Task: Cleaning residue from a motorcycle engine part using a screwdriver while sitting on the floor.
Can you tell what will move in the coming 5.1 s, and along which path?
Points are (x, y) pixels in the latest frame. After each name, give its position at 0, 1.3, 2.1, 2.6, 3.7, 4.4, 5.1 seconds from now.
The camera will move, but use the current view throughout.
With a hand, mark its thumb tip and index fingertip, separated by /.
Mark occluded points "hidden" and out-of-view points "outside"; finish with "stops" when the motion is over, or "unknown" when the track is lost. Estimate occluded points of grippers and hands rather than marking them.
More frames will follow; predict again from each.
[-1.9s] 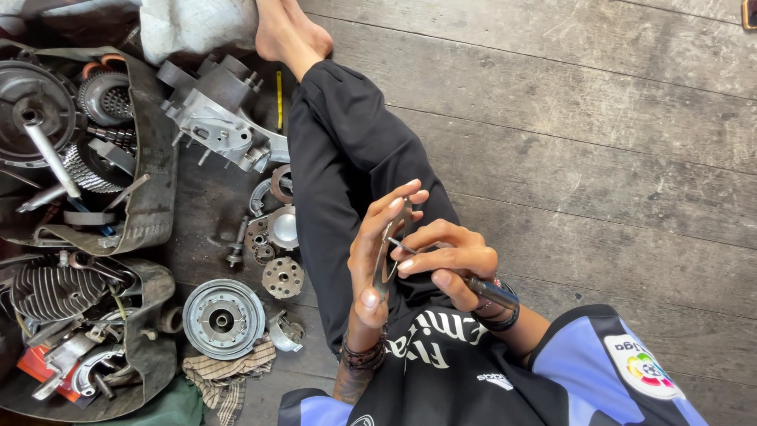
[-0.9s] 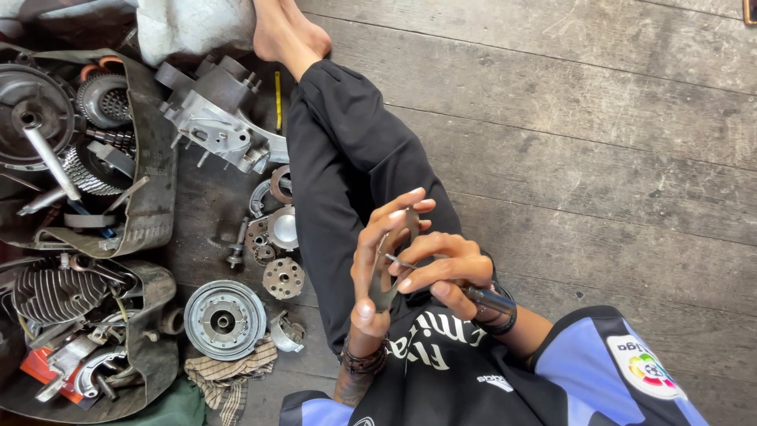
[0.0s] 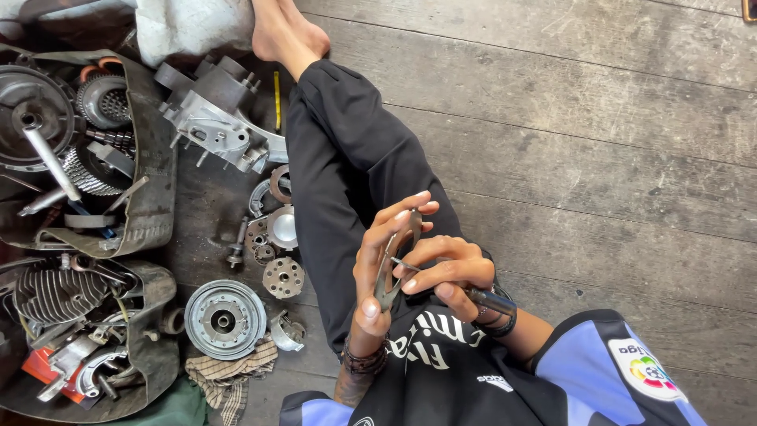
flat metal clutch plate ring: (397, 259) (437, 317) (471, 358) (423, 256) (395, 224) (368, 251) (388, 254)
dark-handled screwdriver: (459, 288) (489, 355) (530, 359) (484, 269) (460, 247) (410, 275) (455, 269)
left hand: (372, 309)/(412, 213) (421, 370)/(463, 270) (461, 425)/(491, 287) (396, 288)/(440, 196) (367, 248)/(413, 179) (358, 245)/(339, 209) (362, 253)/(351, 225)
right hand: (443, 288)/(409, 292) (469, 363)/(431, 366) (515, 357)/(481, 338) (475, 269)/(437, 243) (451, 248)/(411, 239) (375, 289)/(365, 260) (420, 268)/(406, 263)

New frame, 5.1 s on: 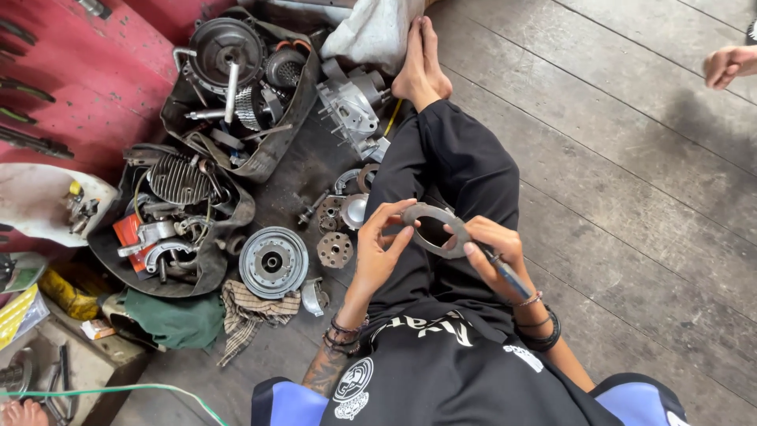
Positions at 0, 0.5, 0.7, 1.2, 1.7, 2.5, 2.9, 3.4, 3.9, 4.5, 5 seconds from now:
flat metal clutch plate ring: (436, 231) (438, 238) (433, 235) (427, 198) (411, 167) (402, 167) (401, 163) (403, 170) (396, 157) (398, 175) (397, 174)
dark-handled screwdriver: (492, 258) (493, 260) (492, 258) (487, 210) (484, 165) (480, 198) (477, 196) (485, 192) (477, 193) (472, 200) (470, 198)
left hand: (413, 227)/(414, 199) (409, 232)/(412, 207) (406, 230)/(407, 204) (401, 196)/(397, 167) (375, 161)/(401, 141) (365, 178)/(386, 136) (362, 182)/(388, 138) (364, 190)/(393, 147) (351, 199)/(385, 132) (367, 221)/(407, 147) (364, 218)/(404, 147)
right hand: (463, 245)/(450, 241) (464, 240)/(456, 246) (460, 236)/(453, 244) (458, 187)/(449, 205) (474, 148)/(463, 129) (454, 176)/(458, 168) (454, 175)/(457, 169) (461, 180)/(456, 182) (458, 178)/(455, 164) (446, 182)/(452, 182) (445, 179)/(450, 183)

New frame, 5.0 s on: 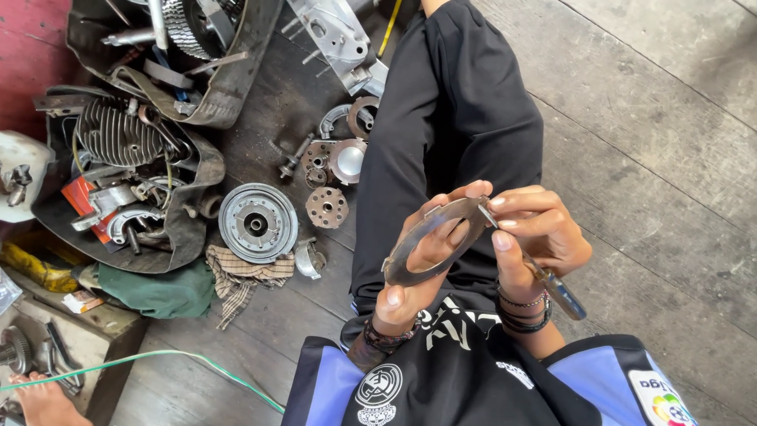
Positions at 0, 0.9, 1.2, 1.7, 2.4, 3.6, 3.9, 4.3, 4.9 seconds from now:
flat metal clutch plate ring: (436, 241) (444, 242) (443, 243) (439, 242) (233, 261) (233, 273) (240, 264) (241, 257) (356, 219)
dark-handled screwdriver: (531, 262) (539, 263) (537, 267) (528, 263) (330, 192) hidden hidden hidden hidden
dark gray wire brush: hidden hidden hidden hidden hidden hidden hidden (373, 167) (521, 164)
left hand: (394, 308)/(444, 196) (400, 300)/(452, 200) (400, 299)/(453, 200) (393, 294)/(449, 194) (192, 306)/(203, 225) (198, 309)/(209, 239) (205, 299)/(216, 230) (204, 291)/(214, 221) (314, 244)/(355, 168)
right hand: (496, 230)/(501, 230) (495, 233)/(503, 234) (496, 233)/(504, 233) (495, 224)/(502, 226) (329, 195)/(329, 192) (351, 215)/(354, 209) (330, 221)/(327, 222) (396, 165)/(388, 136) (522, 148)/(517, 121)

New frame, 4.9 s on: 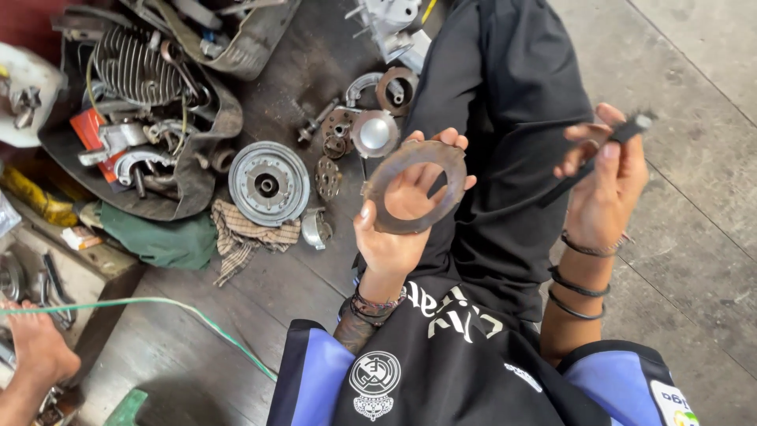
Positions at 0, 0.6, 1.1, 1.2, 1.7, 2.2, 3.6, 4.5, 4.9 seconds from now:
flat metal clutch plate ring: (415, 187) (484, 186) (498, 179) (496, 179) (510, 185) (502, 188) (510, 188) (529, 203) (536, 196)
dark gray wire brush: (595, 160) (589, 209) (530, 193) (525, 199) (541, 191) (538, 194) (540, 195) (565, 194) (563, 186)
left hand: (370, 205)/(420, 133) (452, 201)/(498, 138) (467, 202)/(518, 137) (465, 199)/(515, 133) (487, 211)/(526, 137) (471, 214)/(516, 142) (475, 223)/(525, 143) (499, 237)/(548, 163) (519, 238)/(549, 157)
right hand: (604, 142)/(601, 112) (601, 197)/(610, 186) (535, 198)/(540, 190) (527, 202)/(533, 194) (544, 198)/(560, 170) (537, 202)/(551, 175) (537, 203)/(552, 175) (565, 202)/(588, 174) (553, 192)/(570, 173)

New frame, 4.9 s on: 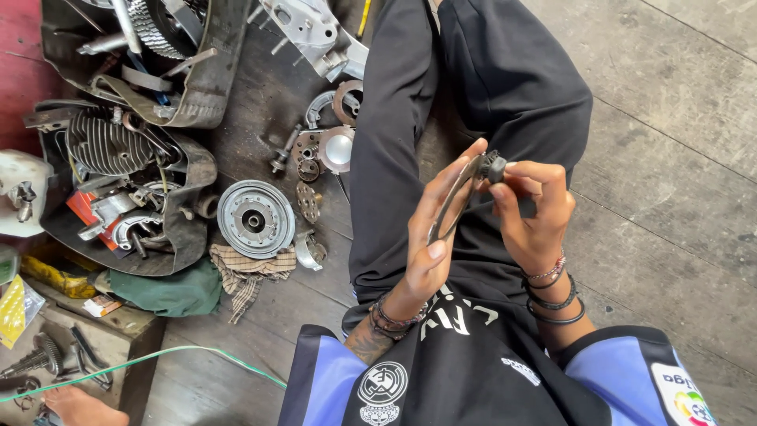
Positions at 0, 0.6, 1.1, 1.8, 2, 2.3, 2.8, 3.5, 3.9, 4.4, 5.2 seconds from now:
flat metal clutch plate ring: (457, 198) (458, 205) (481, 209) (480, 218) (480, 219) (457, 218) (478, 220) (476, 214) (478, 218) (478, 221) (475, 233)
dark gray wire brush: (499, 173) (496, 188) (512, 174) (506, 205) (508, 192) (526, 199) (539, 183) (534, 195) (538, 188) (527, 207) (529, 206)
left hand: (444, 246)/(465, 153) (421, 244)/(469, 150) (489, 273)/(487, 162) (488, 289)/(492, 169) (477, 284)/(491, 167) (422, 269)/(477, 162) (447, 259)/(494, 171) (461, 269)/(492, 178) (469, 283)/(495, 180) (479, 296)/(487, 167) (472, 316)/(489, 180)
right hand: (490, 180)/(503, 157) (494, 200)/(497, 172) (512, 189)/(526, 155) (501, 212)/(516, 183) (502, 203)/(513, 176) (512, 202)/(524, 176) (488, 235)/(514, 191) (474, 255)/(501, 216) (490, 249)/(508, 208) (494, 275)/(496, 214) (491, 273)/(499, 208)

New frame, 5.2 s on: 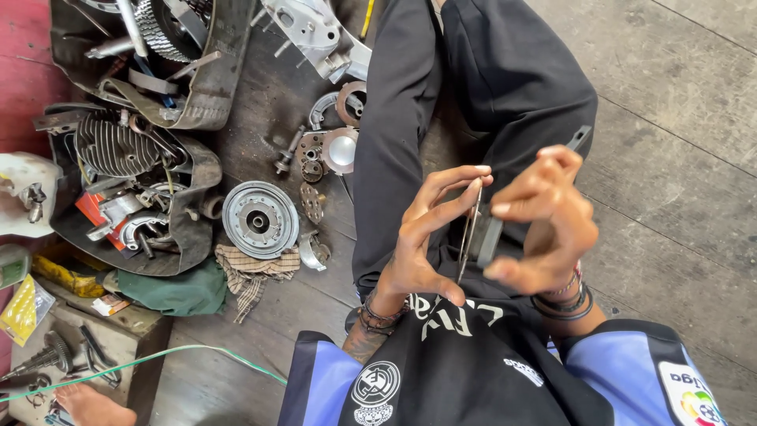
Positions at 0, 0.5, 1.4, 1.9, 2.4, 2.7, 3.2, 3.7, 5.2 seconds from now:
flat metal clutch plate ring: (470, 232) (471, 239) (476, 232) (479, 178) (469, 196) (497, 193) (657, 204) (509, 230) (440, 213)
dark gray wire brush: (523, 204) (539, 176) (509, 218) (513, 206) (499, 209) (526, 219) (702, 276) (598, 262) (498, 242)
left hand: (467, 314)/(483, 179) (463, 321)/(488, 188) (492, 308)/(485, 185) (307, 273)/(340, 283) (364, 203)/(351, 217) (458, 217)/(423, 183) (538, 328)/(677, 180) (501, 298)/(537, 96) (408, 269)/(441, 142)
right hand: (485, 272)/(494, 206) (488, 254)/(504, 191) (525, 242)/(487, 201) (474, 218)/(467, 213) (469, 216)/(465, 222) (494, 225)/(484, 224) (588, 283)/(598, 247) (527, 296)/(567, 197) (473, 234)/(480, 219)

